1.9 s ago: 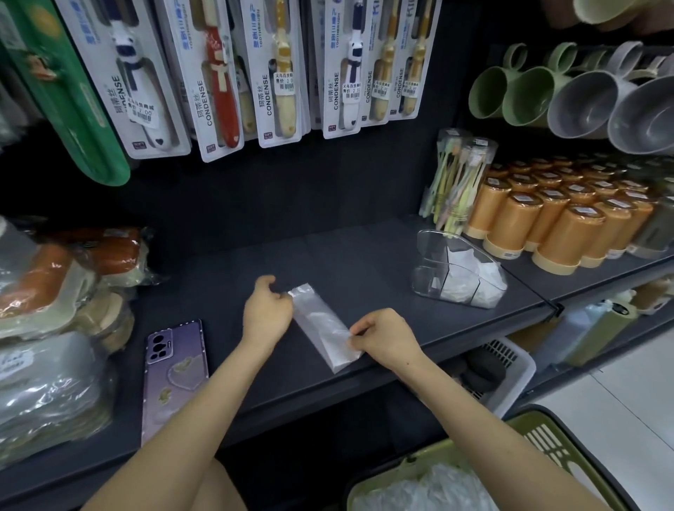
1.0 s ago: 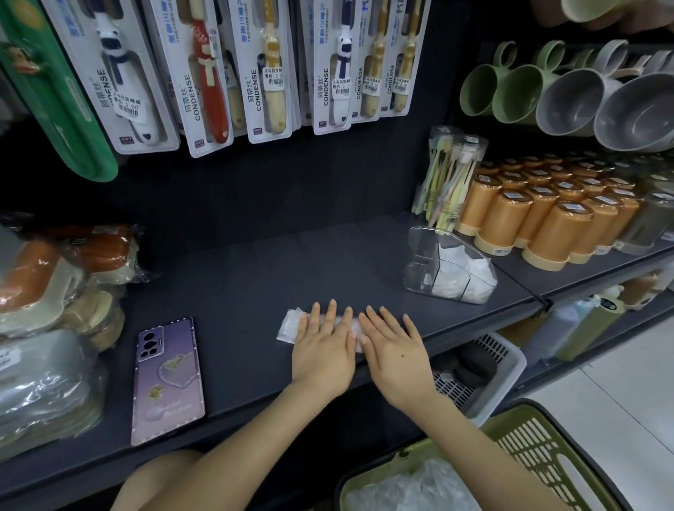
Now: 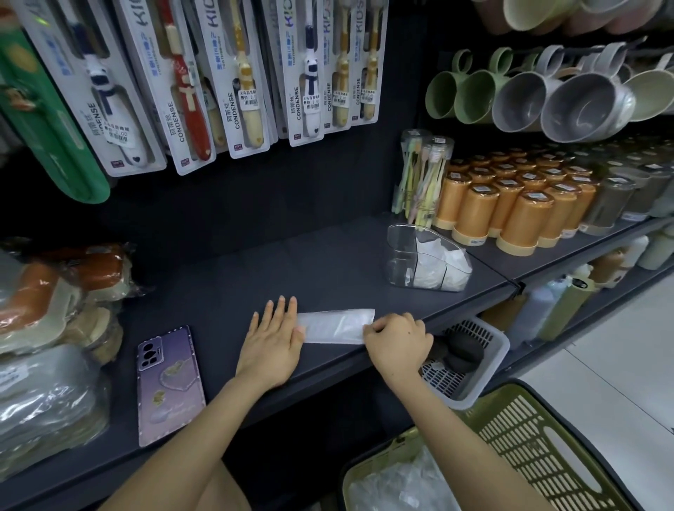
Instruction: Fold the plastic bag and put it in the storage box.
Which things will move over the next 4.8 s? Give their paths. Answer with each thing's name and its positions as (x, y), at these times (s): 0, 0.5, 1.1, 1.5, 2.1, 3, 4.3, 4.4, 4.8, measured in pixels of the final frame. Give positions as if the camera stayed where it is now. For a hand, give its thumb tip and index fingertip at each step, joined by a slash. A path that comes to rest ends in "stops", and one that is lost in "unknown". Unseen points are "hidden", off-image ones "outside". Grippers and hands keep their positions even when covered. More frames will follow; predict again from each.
translucent white plastic bag: (331, 327) (346, 336) (353, 328) (373, 333) (425, 300) (418, 282) (406, 310) stops
clear plastic storage box: (428, 259) (428, 259) (428, 259) (428, 259) (428, 259) (417, 283) (403, 302) stops
left hand: (299, 321)/(288, 293) (347, 333)/(347, 333) (353, 316)/(360, 308) (375, 342)/(367, 330) (404, 291)/(402, 272) (399, 310)/(383, 248) (384, 337)/(377, 261) stops
right hand: (374, 320)/(371, 328) (374, 287)/(374, 279) (369, 316)/(362, 309) (393, 309)/(380, 305) (439, 281)/(439, 286) (426, 265)/(428, 263) (393, 329)/(404, 300) (393, 322)/(402, 295) (392, 320)/(402, 299)

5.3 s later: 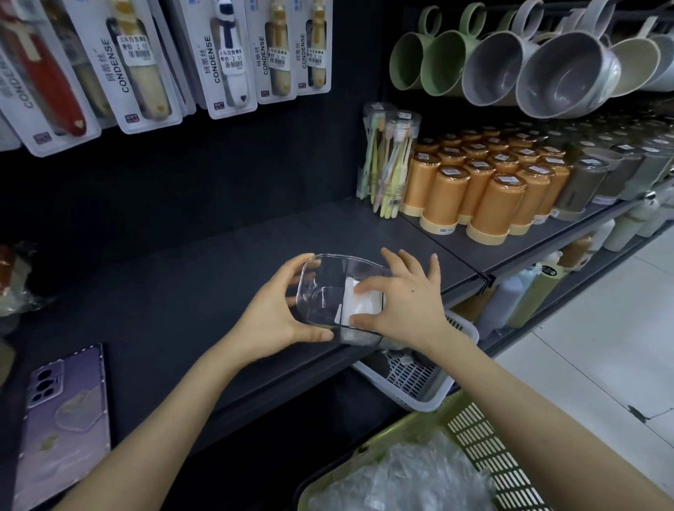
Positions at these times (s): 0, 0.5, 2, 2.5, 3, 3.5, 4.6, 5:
translucent white plastic bag: (361, 303) (362, 297) (391, 261) stops
translucent white plastic bag: hidden hidden (413, 507) (414, 502) (410, 500) (411, 476) (292, 442) (300, 475)
clear plastic storage box: (355, 301) (359, 292) (389, 255) stops
left hand: (330, 337)/(319, 256) (332, 322)/(317, 251) (300, 354)/(287, 320) (300, 355)/(289, 321) (384, 456)/(373, 402) (352, 416)/(347, 390) (157, 301)/(185, 287) (205, 317)/(225, 371)
right hand: (346, 316)/(350, 284) (370, 281)/(374, 264) (369, 489)/(399, 480) (388, 475)/(391, 496) (456, 450)/(434, 424) (430, 351)/(404, 375) (341, 393)/(340, 402) (384, 352)/(359, 361)

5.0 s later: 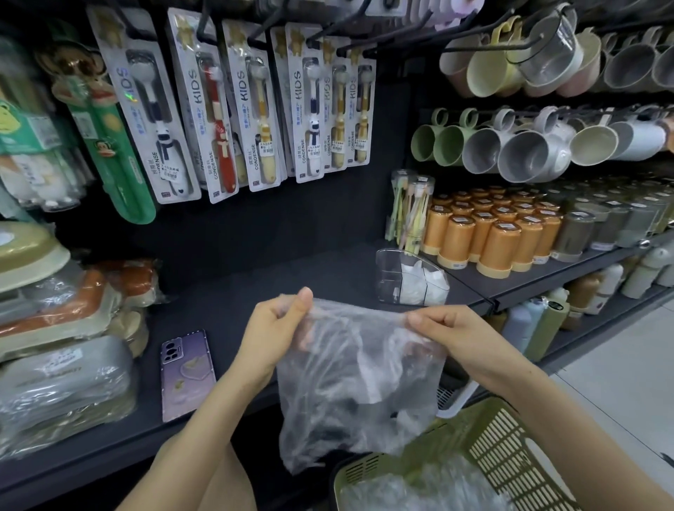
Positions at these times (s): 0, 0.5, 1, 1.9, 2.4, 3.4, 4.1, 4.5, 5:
translucent white plastic bag: (356, 374) (313, 363) (305, 358) (320, 351) (304, 336) (299, 337) (294, 342) (305, 323) (316, 313)
left hand: (307, 285)/(307, 328) (279, 263)/(273, 315) (259, 260)/(260, 305) (334, 275)/(324, 293) (285, 259)/(288, 273) (233, 260)/(241, 259) (231, 272)/(237, 271) (236, 267)/(243, 271) (259, 266)/(256, 277)
right hand: (404, 317)/(389, 323) (321, 347)/(357, 330) (315, 331)/(347, 305) (341, 250)/(334, 247) (362, 308)/(362, 294) (400, 309)/(416, 319) (409, 291)/(400, 280) (393, 248)/(389, 237) (375, 270)/(371, 259)

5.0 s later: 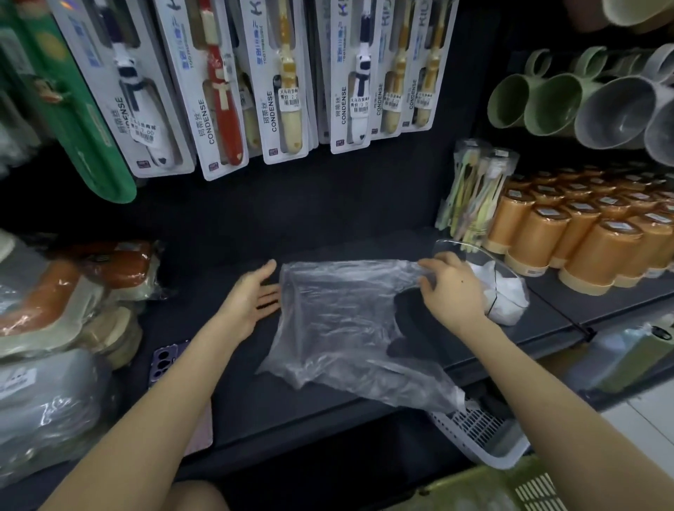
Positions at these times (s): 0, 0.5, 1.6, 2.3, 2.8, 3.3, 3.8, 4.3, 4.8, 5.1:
translucent white plastic bag: (345, 327) (349, 322) (344, 339) (304, 345) (319, 346) (318, 342) (323, 354) (318, 332) (316, 330) (323, 330)
left hand: (276, 260)/(273, 271) (275, 335)/(275, 353) (243, 350)/(229, 337) (260, 319)/(255, 319) (281, 306)/(269, 285) (304, 366)/(299, 324) (288, 343)/(301, 361) (252, 316)/(262, 335) (248, 326)/(236, 316) (297, 333)/(286, 302)
right hand: (425, 275)/(421, 258) (421, 354)/(430, 339) (490, 375)/(468, 341) (319, 336)/(323, 326) (350, 293)/(358, 278) (332, 377)/(335, 338) (362, 390)/(369, 396) (339, 301)/(344, 309) (333, 302)/(333, 309) (333, 299)/(332, 307)

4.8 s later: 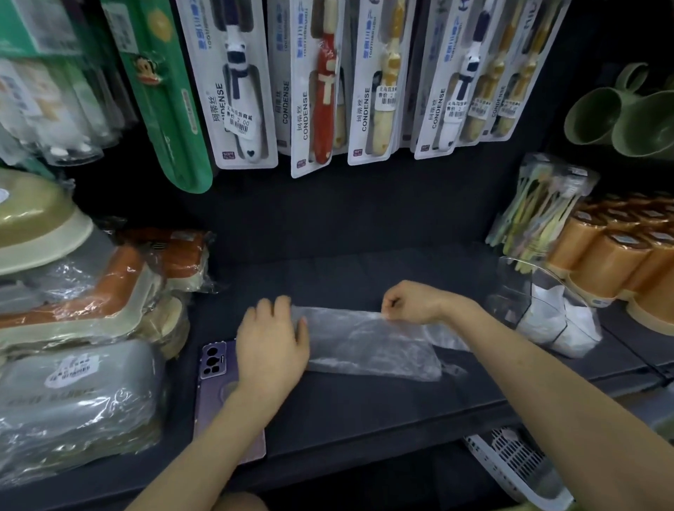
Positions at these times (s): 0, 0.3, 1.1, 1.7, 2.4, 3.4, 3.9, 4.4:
translucent white plastic bag: (366, 341) (373, 342) (384, 345) (390, 346) (404, 366) (421, 370) (423, 377) (432, 398)
left hand: (297, 330)/(286, 318) (355, 345)/(335, 307) (347, 352)/(327, 306) (361, 354)/(342, 323) (321, 338)/(328, 344) (394, 376)/(373, 330) (393, 372)/(379, 328) (473, 486)/(467, 404)
right hand: (383, 312)/(385, 321) (383, 310)/(381, 318) (438, 337)/(426, 307) (415, 365)/(416, 376) (434, 336)/(435, 353) (399, 381)/(390, 366) (485, 374)/(491, 358) (489, 434)/(506, 438)

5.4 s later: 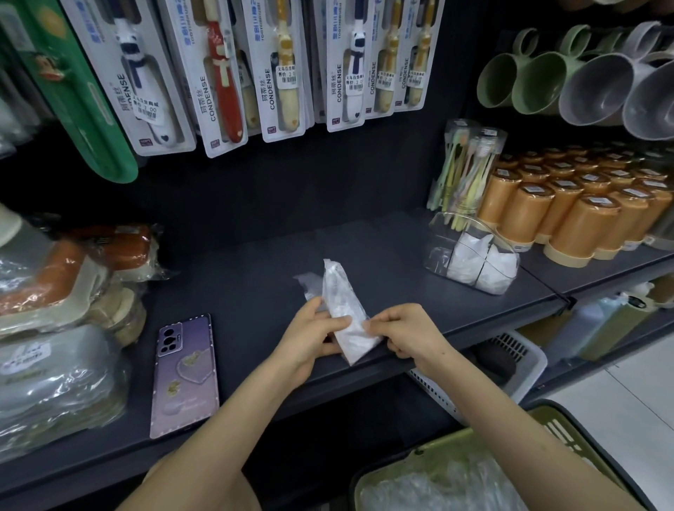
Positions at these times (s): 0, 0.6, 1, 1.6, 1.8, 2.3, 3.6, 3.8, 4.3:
translucent white plastic bag: (342, 313) (355, 332) (372, 325) (373, 321) (383, 321) (379, 316) (399, 341) (416, 329) (488, 264)
clear plastic storage box: (471, 254) (471, 254) (471, 254) (471, 254) (471, 254) (471, 254) (471, 254) (471, 254) (463, 243)
left hand: (350, 318)/(349, 300) (349, 296)/(349, 287) (376, 318)/(371, 295) (354, 313)/(357, 287) (355, 313)/(357, 287) (363, 298)/(347, 274) (395, 344)/(396, 318) (416, 329)/(412, 303) (443, 261)/(421, 212)
right hand: (363, 325)/(366, 333) (383, 335)/(387, 340) (405, 300)/(402, 292) (396, 320)/(394, 300) (420, 315)/(426, 303) (424, 302)/(421, 306) (436, 326)/(415, 315) (434, 313)/(431, 301) (504, 249)/(503, 253)

